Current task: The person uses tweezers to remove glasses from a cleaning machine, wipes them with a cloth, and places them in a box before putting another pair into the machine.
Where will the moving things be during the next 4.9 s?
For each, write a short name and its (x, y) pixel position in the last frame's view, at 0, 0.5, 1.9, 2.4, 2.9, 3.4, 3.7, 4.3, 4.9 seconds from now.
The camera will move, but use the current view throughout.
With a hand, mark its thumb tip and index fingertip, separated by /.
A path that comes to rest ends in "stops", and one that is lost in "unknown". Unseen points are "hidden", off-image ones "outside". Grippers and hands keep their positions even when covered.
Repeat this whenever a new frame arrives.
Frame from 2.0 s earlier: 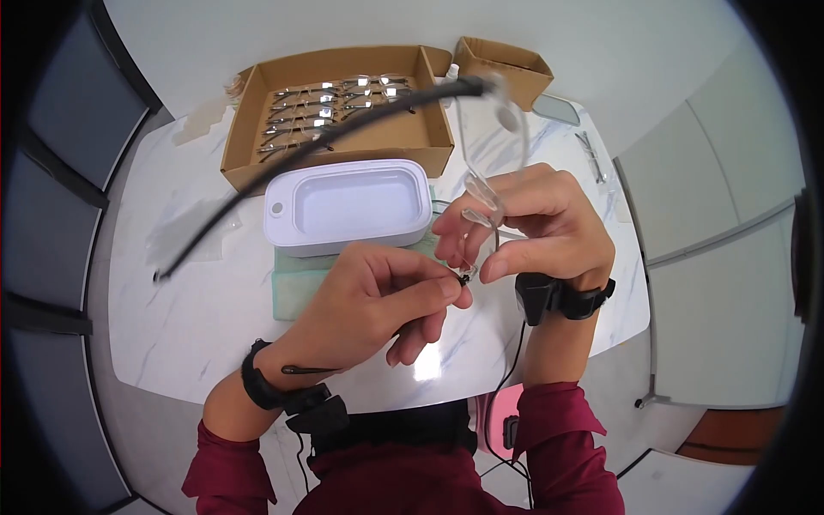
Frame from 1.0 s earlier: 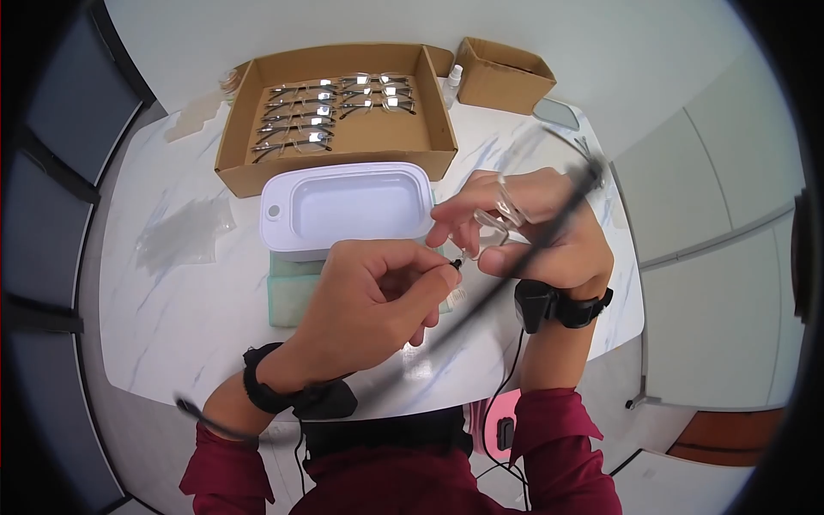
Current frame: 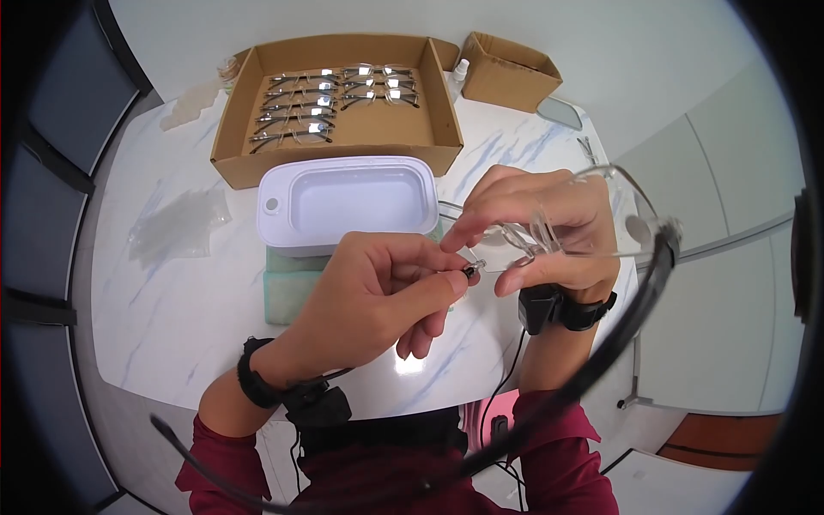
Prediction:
rimless glasses with black temples: (541, 234) (542, 265) (516, 318) (489, 297) (449, 282) (461, 288) (464, 288) (476, 282) (544, 285)
left hand: (460, 280)/(466, 291) (459, 283)/(464, 289) (460, 286)/(463, 303) (395, 232)/(401, 220) (373, 218)/(380, 196) (384, 223)/(379, 199) (374, 227)/(383, 206) (379, 229)/(380, 205) (375, 231)/(387, 221)
right hand: (500, 316)/(469, 232) (504, 311)/(467, 246) (498, 334)/(458, 262) (481, 254)/(438, 174) (436, 252)/(405, 194) (440, 253)/(410, 181) (444, 252)/(412, 188) (456, 233)/(418, 179) (504, 157)/(418, 183)

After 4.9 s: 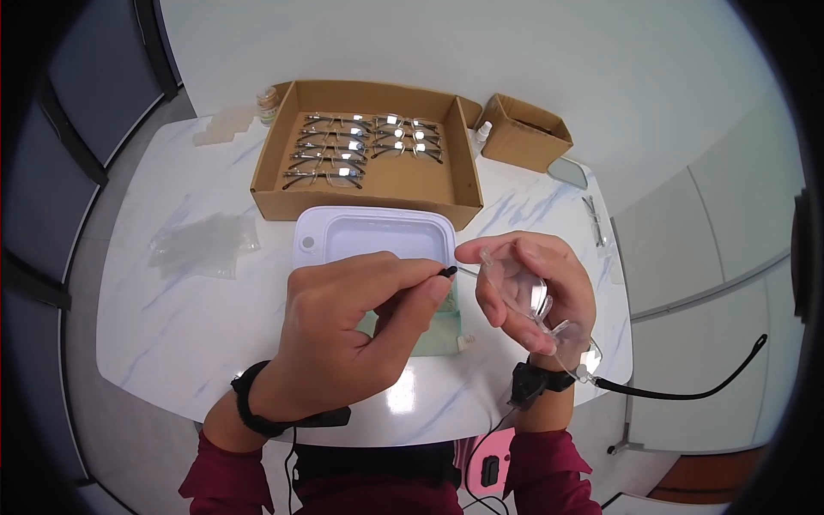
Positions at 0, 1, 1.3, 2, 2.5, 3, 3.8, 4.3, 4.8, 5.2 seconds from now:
rimless glasses with black temples: (551, 332) (516, 332) (500, 331) (487, 343) (485, 337) (477, 345) (451, 288) stops
left hand: (427, 285)/(437, 278) (427, 281)/(436, 272) (424, 279)/(434, 265) (423, 278)/(429, 262) (420, 275)/(427, 265) (420, 273)/(421, 264) (418, 267)/(419, 260) (419, 269)/(425, 255) (413, 272)/(421, 255) (408, 268)/(418, 253)
right hand: (528, 235)/(459, 249) (520, 245)/(462, 232) (490, 275)/(458, 234) (465, 295)/(451, 239) (466, 293)/(447, 236) (456, 294)/(443, 235) (453, 289)/(443, 232) (445, 299)/(442, 236) stops

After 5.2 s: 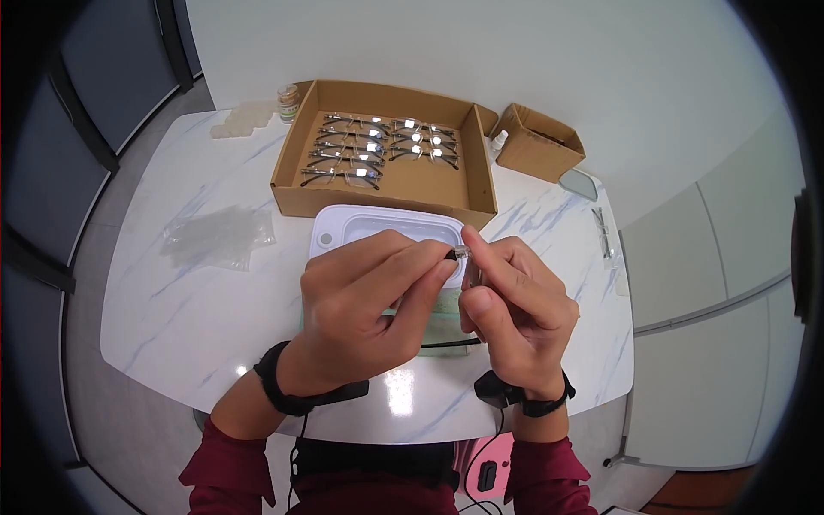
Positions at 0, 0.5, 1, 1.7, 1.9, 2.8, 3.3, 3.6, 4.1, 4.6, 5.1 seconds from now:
rimless glasses with black temples: (471, 283) (468, 284) (503, 326) (518, 328) (517, 330) (503, 320) (472, 277) (473, 265) (503, 256) (552, 216) (449, 234)
left hand: (431, 267)/(442, 253) (429, 264)/(437, 248) (438, 269)/(443, 255) (450, 274)/(454, 273) (447, 275)/(452, 268) (445, 263)/(450, 265) (432, 240)/(433, 236) (427, 225)/(435, 224) (419, 242)/(436, 228) (417, 238)/(427, 238) (437, 259)/(443, 254)
right hand: (460, 299)/(462, 238) (462, 298)/(461, 234) (485, 289)/(469, 236) (493, 276)/(465, 238) (491, 272)/(464, 238) (484, 278)/(466, 232) (468, 284)/(466, 228) (473, 281)/(475, 242) (520, 273)/(496, 247) (554, 230)/(536, 195) (464, 249)/(457, 213)

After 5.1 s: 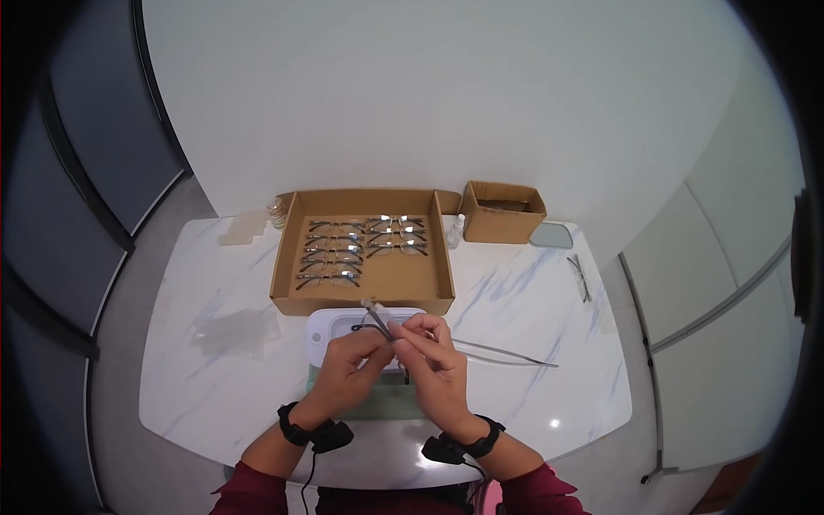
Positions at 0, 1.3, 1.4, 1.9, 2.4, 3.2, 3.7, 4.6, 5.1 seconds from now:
rimless glasses with black temples: (390, 336) (350, 322) (355, 322) (355, 323) (378, 334) (423, 354) (412, 352) (417, 357) (407, 349)
small cardboard box: (502, 212) (502, 311) stops
glasses in a clear plastic sleeve: hidden (489, 309) (489, 309) (485, 305) (533, 277) (430, 371) (419, 367) (426, 371) (417, 365)
rimless glasses with black temples and a lens sticker: hidden hidden hidden hidden (500, 290) (500, 290) (487, 294) (484, 344) (484, 350)
left hand: (387, 353)/(392, 348) (354, 328)/(364, 333) (356, 330)/(365, 334) (357, 329)/(365, 338) (384, 346)/(391, 354) (430, 373)/(434, 376) (419, 370)/(431, 374) (420, 367)/(429, 382) (409, 359)/(422, 369)
right hand: (398, 348)/(390, 323) (527, 321)/(527, 314) (533, 306)/(531, 299) (516, 310)/(517, 313) (558, 307)/(565, 300) (505, 319)/(499, 319) (504, 321)/(505, 321) (478, 345)/(485, 355) (478, 346)/(478, 355)

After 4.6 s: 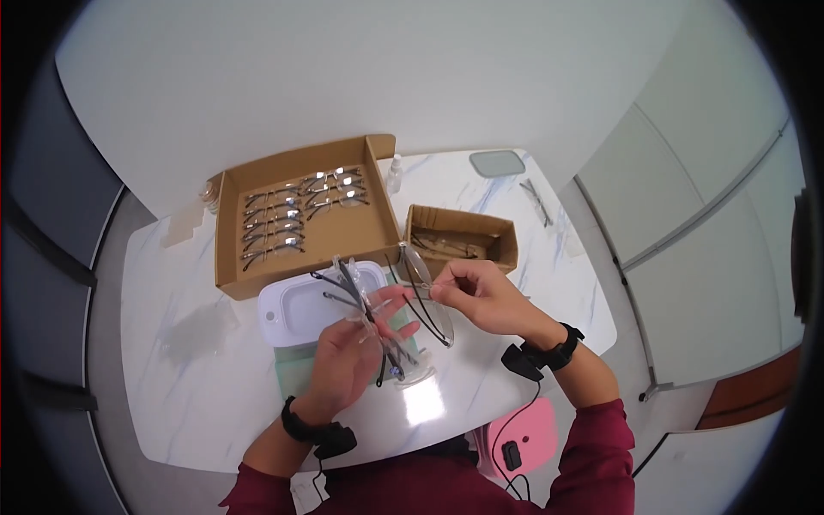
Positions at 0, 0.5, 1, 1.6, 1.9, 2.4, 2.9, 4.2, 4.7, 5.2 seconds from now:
rimless glasses with black temples: (367, 315) (356, 309) (392, 321) (433, 257) (498, 208) (480, 243) hidden hidden hidden hidden
small cardboard box: (461, 242) (461, 242) (461, 242) (461, 242) (461, 242) (461, 242) (471, 249) (464, 188) (438, 149) (434, 149)
glasses in a clear plastic sleeve: (380, 330) (369, 325) (405, 334) (431, 261) (502, 211) (486, 240) (504, 228) hidden hidden hidden
rimless glasses with black temples and a lens sticker: (425, 290) (428, 297) (498, 303) (597, 309) (622, 327) (626, 350) (615, 353) (599, 361) (587, 362) (581, 302)
left hand: (373, 327)/(387, 341) (360, 320)/(377, 327) (397, 334)/(407, 348) (437, 270)/(434, 282) (495, 221)/(485, 219) (458, 250)/(455, 249) (472, 242)/(473, 239) (463, 201)/(457, 190) (445, 147)/(443, 136) (454, 305)/(455, 290)
right hand: (434, 289)/(445, 299) (435, 290)/(438, 300) (466, 300)/(460, 308) (530, 298)/(520, 307) (562, 315)/(552, 320) (581, 343)/(574, 350) (573, 352)/(568, 358) (573, 362)/(565, 371) (569, 366)/(561, 374) (518, 297)/(508, 295)

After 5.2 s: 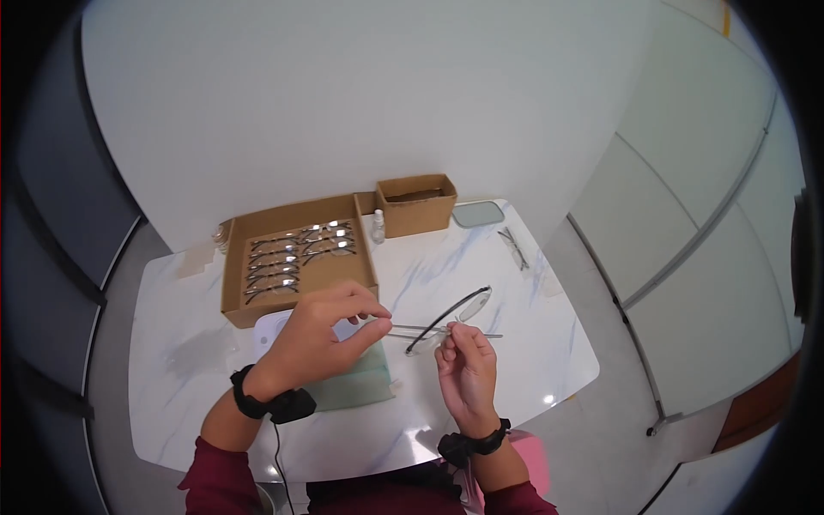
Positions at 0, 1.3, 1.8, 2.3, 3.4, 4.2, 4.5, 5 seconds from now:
rimless glasses with black temples and a lens sticker: (451, 322) (278, 332) (297, 291) (283, 281) (282, 290) (267, 301) (272, 299) (260, 312)
left hand: (385, 330)/(388, 319) (268, 330)/(279, 343) (246, 301)/(264, 291) (251, 298)/(258, 286) (232, 311)/(241, 311) (233, 295)/(243, 283) (239, 294)/(250, 284) (235, 297)/(243, 283)
right hand: (460, 330)/(451, 328) (312, 321)/(303, 316) (343, 280)/(336, 276) (326, 285)/(319, 273) (332, 297)/(328, 298) (311, 315)/(305, 298) (312, 318)/(305, 300) (309, 333)/(293, 317)

